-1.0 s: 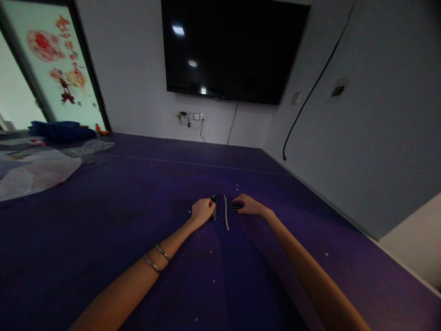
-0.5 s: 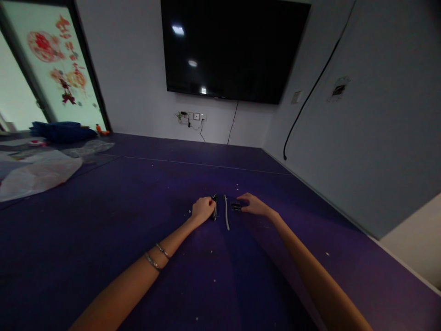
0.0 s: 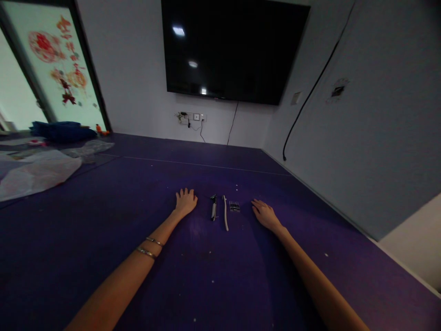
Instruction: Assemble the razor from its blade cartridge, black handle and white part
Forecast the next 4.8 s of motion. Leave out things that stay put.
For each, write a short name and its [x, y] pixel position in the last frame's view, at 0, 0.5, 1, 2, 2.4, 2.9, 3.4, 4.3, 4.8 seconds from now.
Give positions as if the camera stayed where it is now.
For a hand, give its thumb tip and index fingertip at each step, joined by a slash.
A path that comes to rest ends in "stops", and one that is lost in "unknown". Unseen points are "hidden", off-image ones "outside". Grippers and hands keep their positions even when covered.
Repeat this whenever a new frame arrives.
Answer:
black and silver razor handle: [214, 210] [214, 210] [214, 210] [213, 207] [202, 204] [203, 206] [202, 206] [205, 204] [206, 206]
left hand: [195, 196]/[193, 191] [195, 196]/[193, 192] [197, 193]/[197, 192] [218, 196]/[216, 202] [207, 194]/[207, 199] [207, 199]/[208, 202] [207, 198]/[207, 201] [209, 193]/[211, 200] [212, 194]/[214, 203]
right hand: [254, 207]/[251, 202] [254, 208]/[251, 202] [254, 208]/[251, 202] [254, 208]/[251, 202] [254, 208]/[251, 202] [254, 208]/[251, 202] [254, 208]/[251, 202] [253, 202]/[249, 197] [219, 192]/[215, 192]

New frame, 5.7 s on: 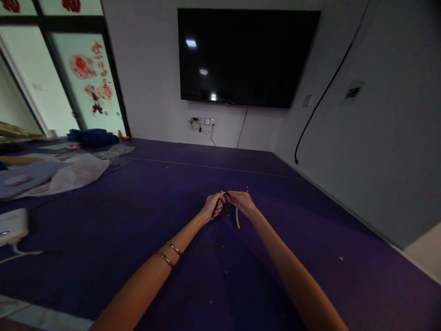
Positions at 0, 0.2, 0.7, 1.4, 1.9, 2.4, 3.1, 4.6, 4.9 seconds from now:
black and silver razor handle: [217, 205] [216, 203] [215, 201] [222, 199] [226, 195] [227, 195] [229, 196] [231, 199] [232, 200]
long white brush-like part: [237, 214] [237, 214] [237, 214] [237, 202] [260, 190] [262, 191] [263, 193] [267, 193] [267, 193]
dark razor blade cartridge: [226, 193] [226, 195] [225, 200] [231, 200] [236, 200] stops
left hand: [222, 193]/[224, 201] [221, 191]/[224, 200] [219, 189]/[222, 196] [225, 193]/[226, 192] [233, 200]/[228, 196] [234, 200]/[230, 196] [236, 203]/[231, 198] [238, 206]/[231, 201] [237, 206]/[231, 201]

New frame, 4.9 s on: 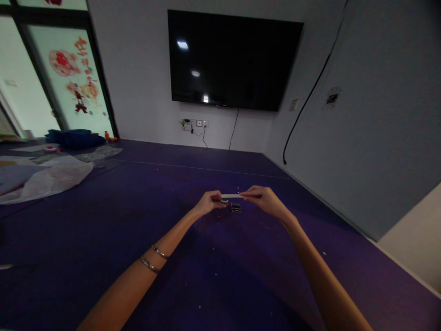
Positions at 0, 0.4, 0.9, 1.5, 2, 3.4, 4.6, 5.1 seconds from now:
long white brush-like part: [239, 196] [238, 197] [242, 196] [248, 185] [240, 202] [236, 214] [245, 203] [238, 199]
left hand: [227, 208]/[222, 202] [228, 207]/[223, 202] [227, 205]/[221, 201] [224, 197]/[221, 195] [220, 194]/[222, 195] [225, 201]/[226, 198] [221, 196]/[224, 195] [224, 197]/[226, 201]
right hand: [245, 198]/[239, 195] [245, 199]/[239, 196] [247, 199]/[241, 195] [248, 190]/[245, 181] [237, 200]/[235, 191] [234, 208]/[234, 200] [241, 199]/[241, 191] [238, 200]/[235, 197]

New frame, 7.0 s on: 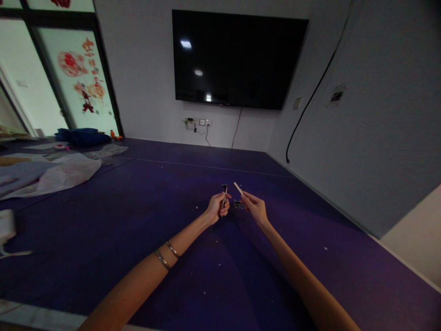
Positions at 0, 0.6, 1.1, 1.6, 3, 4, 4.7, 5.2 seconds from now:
black and silver razor handle: [225, 198] [224, 200] [224, 199] [224, 199] [220, 198] [224, 196] [225, 197] [223, 207]
long white brush-like part: [243, 195] [235, 207] [233, 209] [230, 210] [239, 197] [244, 192] stops
right hand: [243, 197]/[241, 192] [233, 197]/[232, 197] [229, 200]/[228, 203] [227, 200]/[227, 204] [236, 191]/[233, 192] [242, 190]/[244, 197] stops

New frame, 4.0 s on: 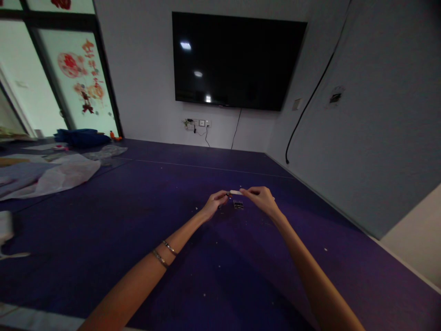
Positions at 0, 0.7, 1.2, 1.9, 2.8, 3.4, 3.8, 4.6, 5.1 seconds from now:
black and silver razor handle: [224, 197] [225, 198] [223, 208] [226, 210] [225, 211] [226, 212] [227, 212] [224, 207] [222, 199]
long white brush-like part: [245, 193] [244, 193] [246, 192] [242, 197] [242, 198] [242, 199] [242, 199] [247, 195] [236, 215]
left hand: [229, 197]/[232, 197] [230, 197]/[232, 198] [227, 199]/[229, 201] [230, 203]/[232, 205] [229, 202]/[231, 204] [230, 203]/[232, 206] [231, 203]/[232, 207] [228, 198]/[229, 201] [228, 189]/[228, 193]
right hand: [242, 190]/[244, 198] [242, 191]/[244, 198] [243, 191]/[243, 196] [239, 195]/[239, 198] [240, 196]/[240, 199] [239, 196]/[238, 199] [239, 195]/[238, 197] [245, 196]/[243, 197] [236, 206]/[238, 210]

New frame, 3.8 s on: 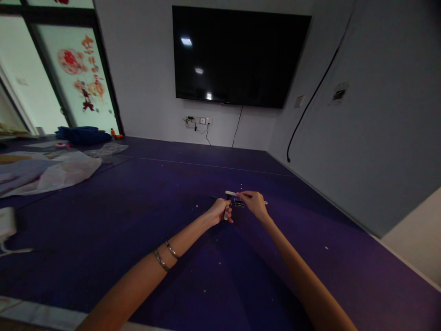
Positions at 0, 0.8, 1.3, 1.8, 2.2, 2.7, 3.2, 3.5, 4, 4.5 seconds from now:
black and silver razor handle: [227, 210] [224, 205] [222, 197] [221, 197] [220, 197] [221, 199] [221, 200] [220, 200] [224, 200] [227, 203]
long white brush-like part: [243, 197] [248, 193] [236, 213] [228, 217] stops
dark razor blade cartridge: [238, 201] [238, 201] [238, 201] [238, 201] [238, 201] [238, 201] [239, 199] [239, 192] [237, 189] [236, 189]
left hand: [231, 201]/[233, 205] [229, 196]/[230, 199] [228, 187]/[228, 191] [226, 187]/[227, 191] [226, 189]/[226, 192] [226, 190]/[227, 193] [227, 191]/[227, 194] [226, 190]/[227, 193] [227, 195]/[228, 195] [235, 204]/[231, 200]
right hand: [240, 193]/[238, 195] [245, 194]/[243, 195] [236, 204]/[238, 208] [229, 208]/[232, 209] [241, 199]/[241, 200] [241, 202]/[239, 202] [241, 200]/[240, 199] [241, 195]/[238, 193] [242, 194]/[238, 189] [238, 192]/[233, 185]

